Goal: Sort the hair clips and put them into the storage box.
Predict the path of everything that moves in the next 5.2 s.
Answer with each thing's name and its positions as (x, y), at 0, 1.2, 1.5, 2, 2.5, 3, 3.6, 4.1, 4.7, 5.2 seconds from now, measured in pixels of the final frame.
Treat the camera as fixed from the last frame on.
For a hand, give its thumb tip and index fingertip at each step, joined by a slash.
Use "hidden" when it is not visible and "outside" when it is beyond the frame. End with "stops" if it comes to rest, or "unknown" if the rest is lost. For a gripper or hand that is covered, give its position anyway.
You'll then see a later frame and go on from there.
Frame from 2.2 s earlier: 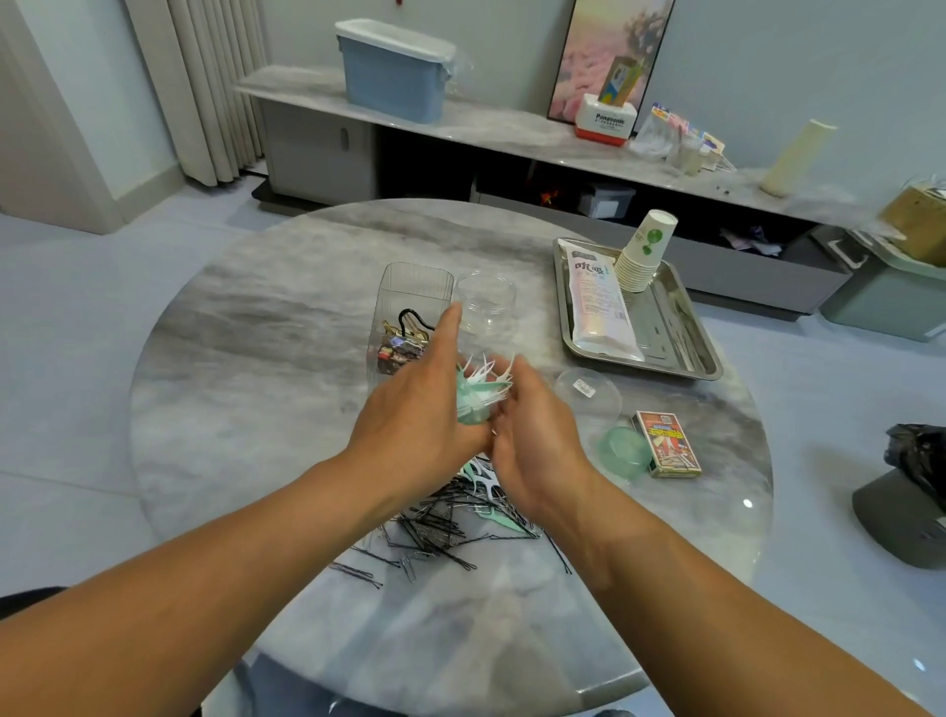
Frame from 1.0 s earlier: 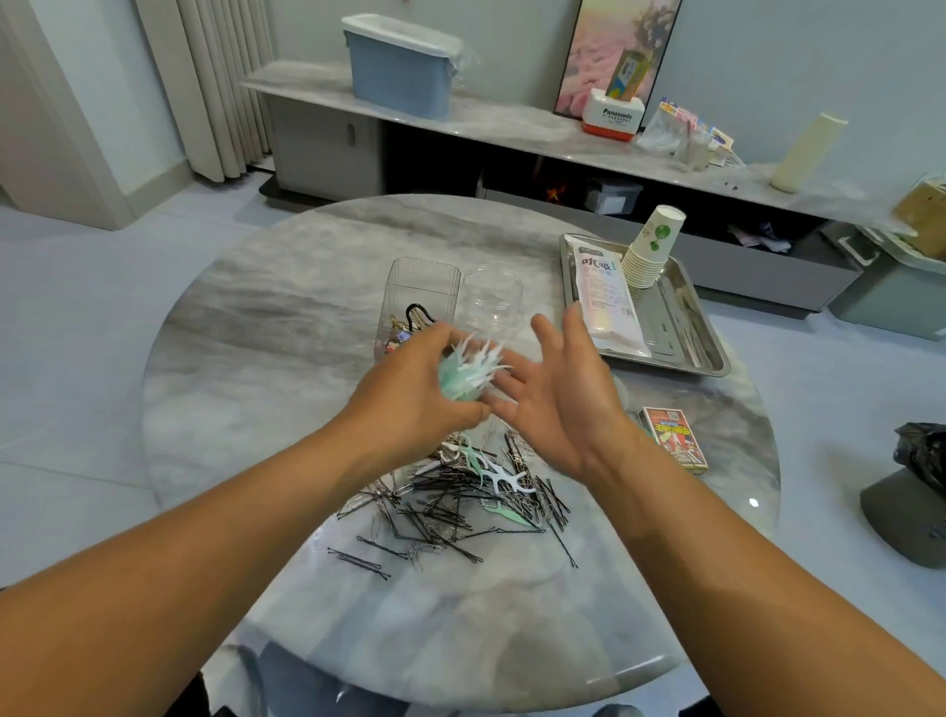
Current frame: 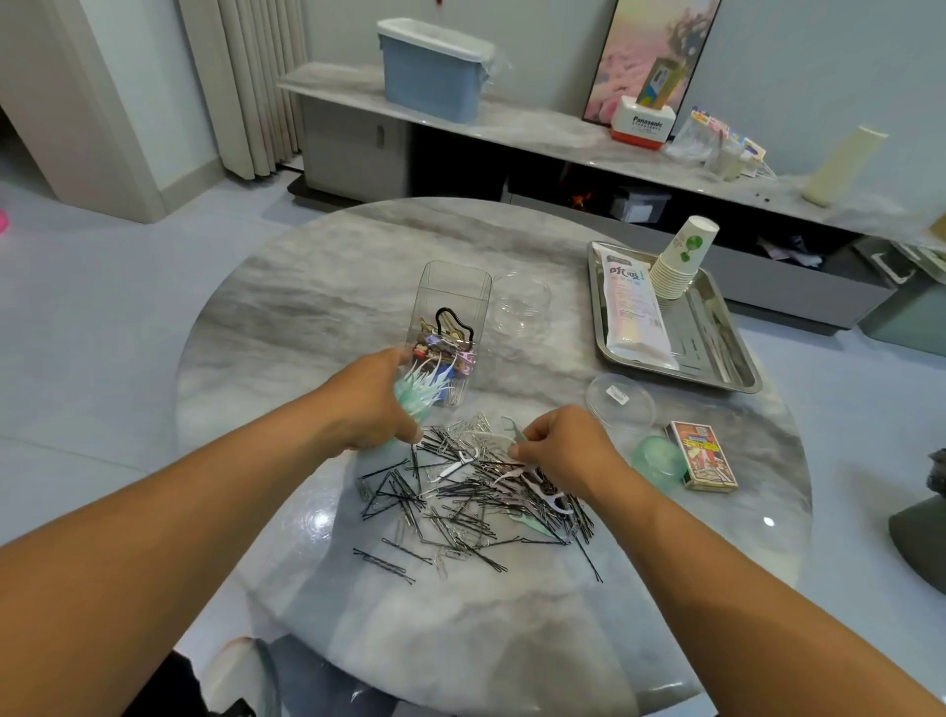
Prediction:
green floss pick jar: (417, 393) (453, 413) (450, 399) (431, 393) (424, 399) (430, 401) (454, 402) (443, 380) (421, 380) (431, 385)
pale green floss pick: (513, 433) (471, 395) hidden hidden hidden hidden hidden hidden hidden hidden
white floss pick: (511, 475) (511, 475) (511, 475) (510, 473) (492, 427) (505, 409) (487, 373) hidden hidden hidden
left hand: (425, 439)/(414, 349) (468, 457)/(473, 378) (469, 440)/(459, 363) (448, 433)/(423, 364) (442, 441)/(418, 370) (444, 440)/(423, 368) (478, 443)/(457, 365) (467, 421)/(438, 343) (439, 422)/(413, 351) (448, 432)/(421, 352)
right hand: (508, 450)/(521, 460) (479, 406)/(479, 399) (503, 372)/(499, 355) (523, 485)/(523, 470) (484, 443)/(489, 428) (515, 422)/(507, 412) (475, 387)/(484, 390) (504, 347)/(499, 356) (453, 484)/(455, 472) (503, 424)/(480, 417)

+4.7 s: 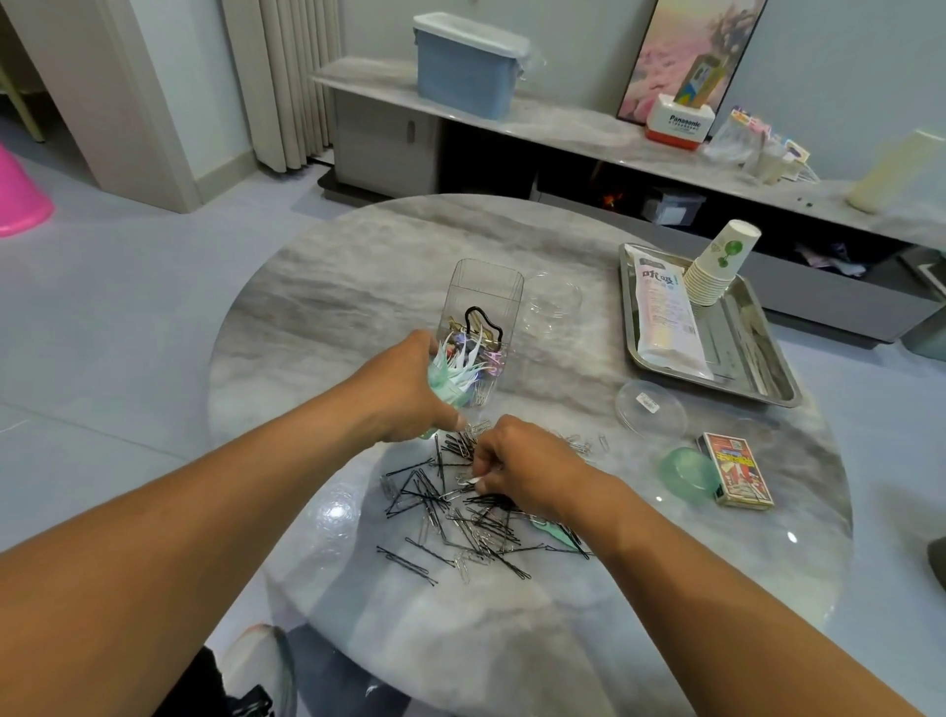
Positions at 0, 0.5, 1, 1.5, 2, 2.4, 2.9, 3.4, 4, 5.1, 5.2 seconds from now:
green floss pick jar: (451, 380) (460, 386) (472, 398) (481, 406) (485, 406) (498, 404) (489, 400) (501, 416) (506, 407) (488, 420) (494, 423)
white floss pick: (470, 483) hidden hidden hidden (534, 384) hidden hidden hidden hidden hidden hidden
white floss pick: (582, 498) (582, 498) (582, 498) (582, 498) (582, 498) (582, 498) (564, 480) (566, 367) (526, 380) hidden hidden
green floss pick: (553, 531) (553, 531) (553, 531) (553, 531) (553, 531) (553, 531) (553, 531) (553, 531) (553, 531) (556, 472) (550, 462)
left hand: (468, 423)/(443, 350) (476, 434)/(451, 352) (488, 447)/(464, 360) (492, 455)/(472, 366) (501, 457)/(483, 368) (522, 449)/(498, 361) (514, 455)/(481, 372) (534, 469)/(506, 391) (540, 446)/(513, 381) (509, 469)/(482, 376) (516, 477)/(492, 393)
right hand: (478, 486)/(480, 474) (531, 428)/(508, 420) (601, 449)/(585, 453) (561, 424)/(557, 426) (554, 374)/(553, 380) (563, 363)/(565, 377) (562, 482)/(581, 480) (542, 378)/(551, 362) (525, 366)/(521, 389) (562, 464)/(567, 466) (556, 426)/(561, 424)

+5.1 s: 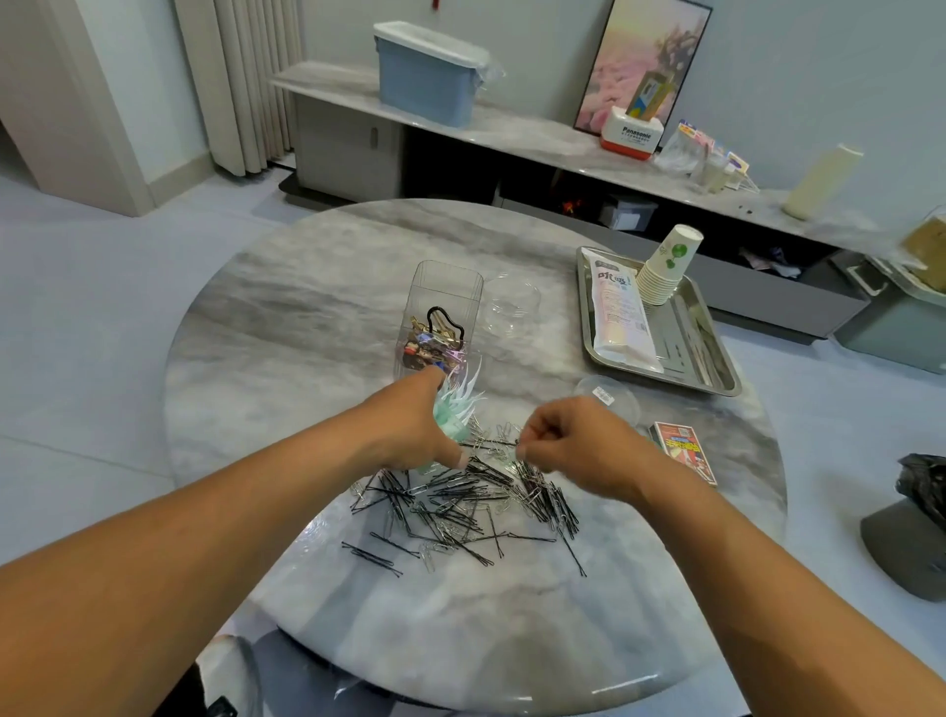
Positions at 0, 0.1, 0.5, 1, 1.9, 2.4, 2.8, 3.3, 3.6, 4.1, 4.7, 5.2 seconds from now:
green floss pick jar: (451, 414) (456, 417) (460, 427) (460, 410) (493, 416) (497, 426) (502, 418) (500, 417) (503, 414) (494, 396) (501, 401) (492, 405)
green round lid: (644, 456) (644, 456) (644, 456) (644, 456) (591, 392) (548, 371) (529, 379) (524, 396) (527, 396) (547, 383) (554, 366) (518, 355)
green floss pick: (516, 461) (510, 451) (487, 409) hidden hidden hidden hidden hidden hidden hidden hidden hidden
left hand: (471, 459)/(445, 372) (477, 467)/(454, 389) (481, 475)/(457, 394) (501, 451)/(469, 382) (507, 460)/(519, 389) (516, 466)/(526, 400) (519, 456)/(536, 392) (527, 468)/(513, 381) (535, 467)/(521, 363) (531, 445)/(524, 376) (503, 330)/(550, 373) (487, 331)/(532, 366)
right hand: (521, 453)/(526, 455) (513, 416)/(518, 413) (498, 411)/(500, 401) (521, 364)/(501, 355) (584, 365)/(581, 360) (541, 363)/(520, 344) (513, 368)/(508, 338) (496, 404)/(497, 356) (500, 404)/(501, 363) (511, 386)/(522, 348) (512, 376)/(532, 322) (474, 373)/(490, 302)

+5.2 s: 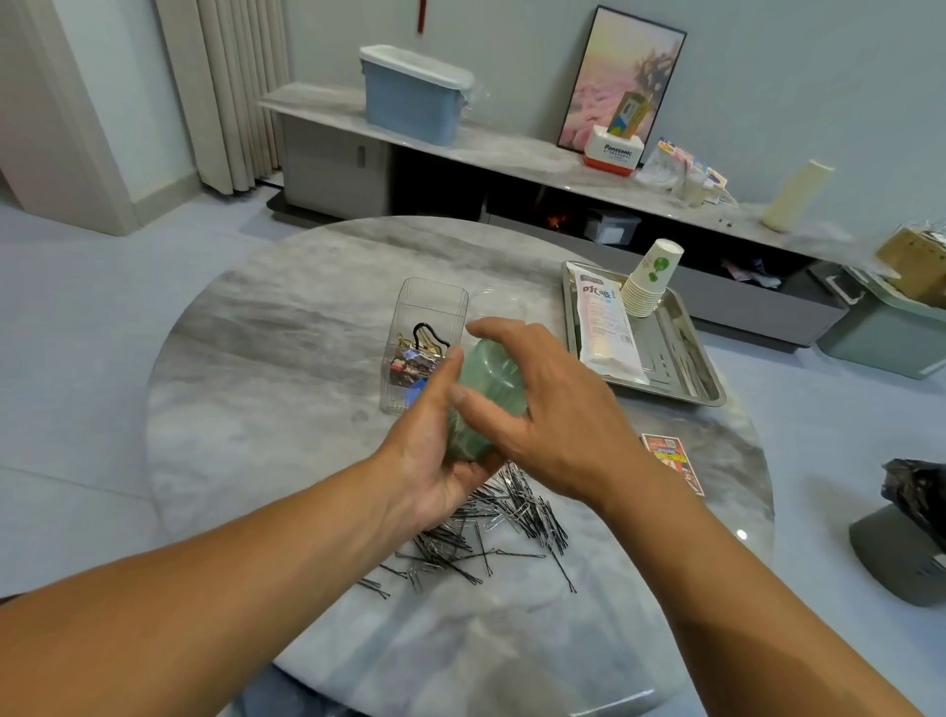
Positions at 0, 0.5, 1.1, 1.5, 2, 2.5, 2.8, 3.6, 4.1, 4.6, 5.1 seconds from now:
green floss pick jar: (476, 421) (476, 418) (470, 419) (514, 440) (523, 464) (517, 560) (525, 592) (538, 599) (524, 614) stops
green round lid: (497, 373) (506, 370) (506, 374) (545, 361) (627, 419) (601, 518) (640, 587) stops
green floss pick: hidden hidden hidden hidden hidden hidden hidden (548, 596) (568, 574) (548, 582) hidden
left hand: (469, 348)/(515, 382) (477, 342)/(509, 376) (473, 348)/(499, 384) (551, 450)/(548, 428) (566, 512)/(534, 430) (554, 607)/(532, 535) (558, 650)/(533, 540) (583, 635)/(541, 575) (579, 619)/(566, 577) (557, 543)/(556, 563) (557, 708)/(562, 532)
right hand: (455, 391)/(471, 320) (480, 369)/(490, 332) (470, 381)/(487, 327) (530, 328)/(522, 334) (590, 402)/(616, 402) (585, 520)/(588, 467) (529, 640)/(524, 534) (552, 587)/(557, 585) (582, 535)/(586, 534) (567, 577)/(564, 569) (537, 596)/(540, 554)

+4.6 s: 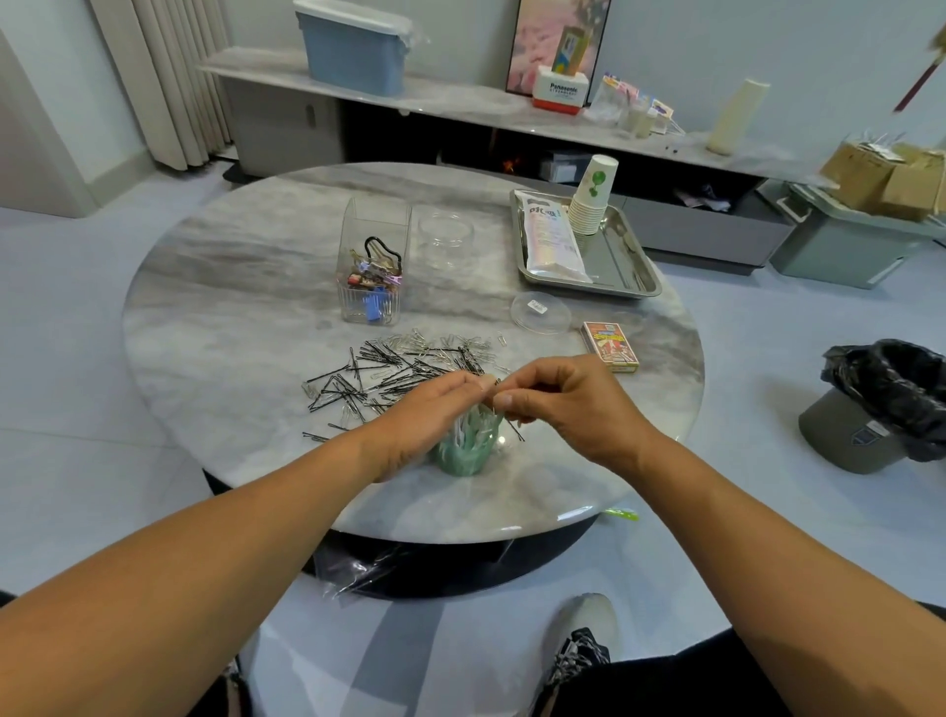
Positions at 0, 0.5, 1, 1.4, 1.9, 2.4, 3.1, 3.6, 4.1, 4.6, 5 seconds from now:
green floss pick jar: (467, 442) (467, 435) (473, 428) (467, 443) (462, 442) (470, 415) (478, 400) (469, 402) (468, 367) (477, 384) (481, 390)
green round lid: (549, 381) (549, 381) (549, 381) (549, 381) (549, 381) (549, 388) (491, 344) (479, 370) (511, 347) (506, 355) (509, 364)
white floss pick: hidden hidden (472, 396) (505, 376) (481, 415) hidden hidden hidden hidden hidden hidden
left hand: (492, 379)/(497, 403) (495, 491)/(498, 375) (503, 462)/(500, 394) (496, 410)/(494, 407) (507, 433)/(498, 381) (512, 409)/(493, 362) (514, 417)/(499, 364) (496, 422)/(488, 371) (505, 393)/(475, 331) (474, 328)/(488, 348) (482, 337)/(490, 355)
right hand: (500, 401)/(497, 394) (474, 414)/(473, 379) (476, 377)/(471, 366) (515, 352)/(509, 344) (479, 433)/(473, 428) (533, 408)/(550, 362) (491, 340)/(476, 318) (462, 388)/(460, 334) (487, 354)/(496, 316) (483, 357)/(491, 330) (480, 355)/(491, 352)

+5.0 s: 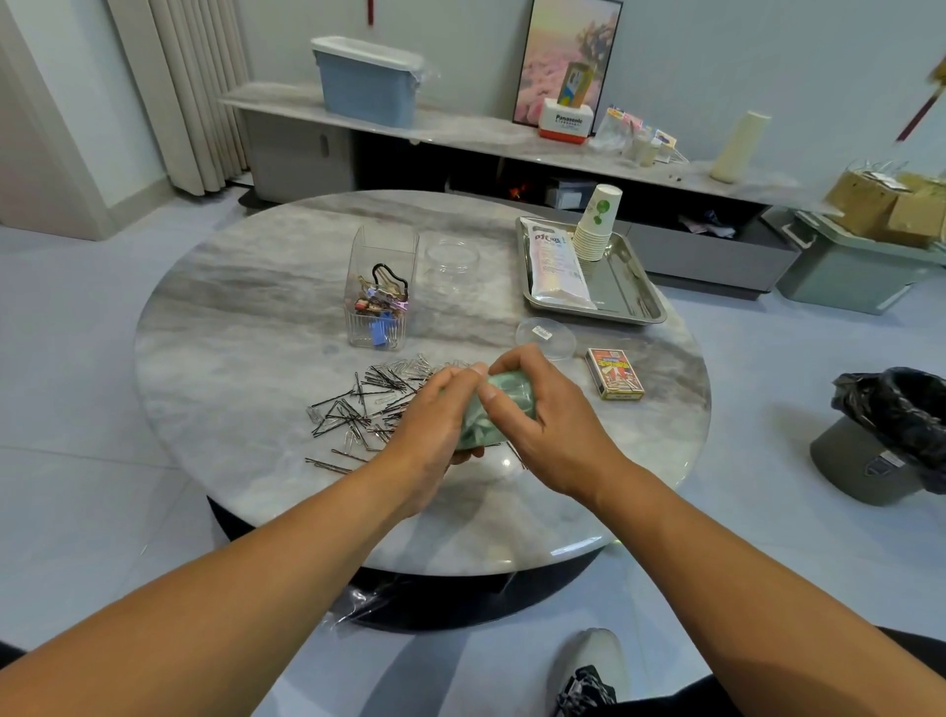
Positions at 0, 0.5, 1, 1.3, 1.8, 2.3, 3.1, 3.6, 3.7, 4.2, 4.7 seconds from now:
green floss pick jar: (483, 418) (489, 415) (581, 409) (582, 404) (585, 396) stops
green round lid: (511, 395) (514, 387) (590, 383) (594, 381) stops
pile of black bobby pins: (370, 408) (370, 408) (370, 408) (370, 408) (442, 391) (425, 422) (446, 438) (446, 438) (446, 438) (444, 448) (436, 443)
clear round plastic tub: (451, 263) (451, 263) (451, 263) (451, 263) (451, 263) (451, 263) (447, 264) (431, 314) (430, 327) (425, 362) (425, 362)
left hand: (485, 365)/(493, 384) (470, 361)/(482, 383) (380, 397)/(353, 372) (399, 393)/(367, 365) (434, 368)/(423, 340) (427, 368)/(444, 344) (417, 311)/(418, 292) (434, 372)/(457, 366) (437, 396)/(463, 386) (416, 493)/(436, 408) (398, 453)/(392, 405)
right hand: (483, 384)/(494, 381) (481, 368)/(494, 379) (558, 392)/(588, 359) (522, 378)/(551, 343) (468, 369)/(502, 352) (440, 394)/(419, 385) (436, 271)/(452, 242) (428, 332)/(439, 333) (427, 354)/(439, 353) (469, 393)/(470, 378) (487, 443)/(483, 426)

